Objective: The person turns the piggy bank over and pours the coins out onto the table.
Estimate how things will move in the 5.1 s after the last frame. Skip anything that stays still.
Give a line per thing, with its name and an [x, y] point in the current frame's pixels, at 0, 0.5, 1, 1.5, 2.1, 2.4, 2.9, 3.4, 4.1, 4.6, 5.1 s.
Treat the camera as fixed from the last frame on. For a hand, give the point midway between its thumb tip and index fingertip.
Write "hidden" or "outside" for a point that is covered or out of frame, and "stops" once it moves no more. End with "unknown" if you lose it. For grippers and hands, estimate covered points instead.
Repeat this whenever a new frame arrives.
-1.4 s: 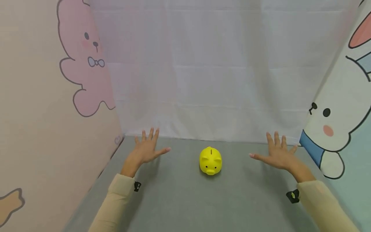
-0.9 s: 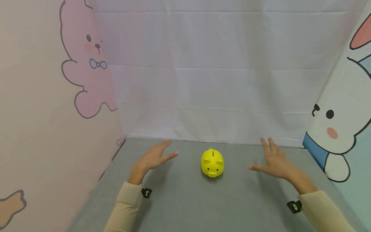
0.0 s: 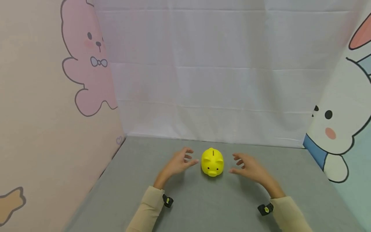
yellow piggy bank: [213, 162] [213, 162] [212, 162] [212, 162] [214, 163] [215, 165] [216, 168] [214, 168] [214, 169] [215, 171] [215, 175]
left hand: [195, 156] [200, 160] [203, 161] [206, 161] [207, 162] [208, 163] [209, 166] [207, 165] [207, 165] [207, 166] [211, 170]
right hand: [230, 162] [222, 163] [218, 163] [217, 163] [219, 164] [220, 165] [221, 168] [220, 168] [217, 169] [217, 172] [218, 173]

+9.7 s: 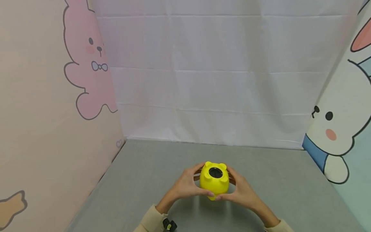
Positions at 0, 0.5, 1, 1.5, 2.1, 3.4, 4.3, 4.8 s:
yellow piggy bank: [214, 180] [217, 180] [217, 183] [218, 184] [217, 186] [217, 189] stops
round black plug: [216, 172] [218, 174] [218, 176] [219, 177] [217, 180] [218, 183] [214, 174] [198, 163]
left hand: [211, 177] [212, 174] [218, 171] [215, 177] [213, 177] [216, 182] [212, 173] [196, 163]
right hand: [217, 179] [218, 179] [219, 180] [220, 181] [218, 183] [218, 186] stops

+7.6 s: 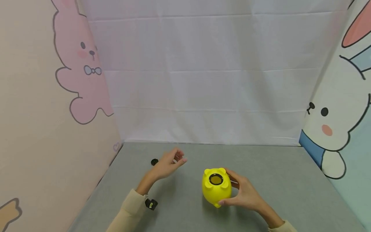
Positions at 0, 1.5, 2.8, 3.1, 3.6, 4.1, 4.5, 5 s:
yellow piggy bank: [217, 186] [215, 183] [216, 177] [215, 180] [213, 184] stops
left hand: [184, 159] [213, 178] [204, 172] [208, 177] [208, 179] [207, 179] [209, 179] [205, 175]
right hand: [219, 184] [225, 172] [224, 174] [222, 176] [220, 180] [223, 174] [219, 178] [219, 177]

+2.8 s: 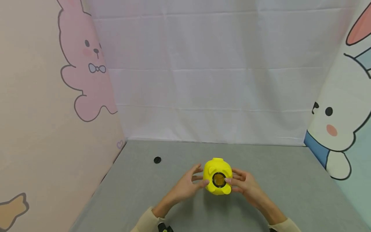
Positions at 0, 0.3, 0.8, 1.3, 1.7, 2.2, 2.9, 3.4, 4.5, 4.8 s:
yellow piggy bank: [218, 176] [217, 179] [215, 183] [214, 181] [215, 182] [214, 181] [213, 181] [212, 179] stops
left hand: [206, 171] [210, 176] [210, 178] [209, 178] [211, 178] [207, 174] [209, 177] [207, 175] stops
right hand: [226, 173] [224, 175] [222, 178] [225, 173] [221, 177] [220, 176] [221, 177] [218, 178] stops

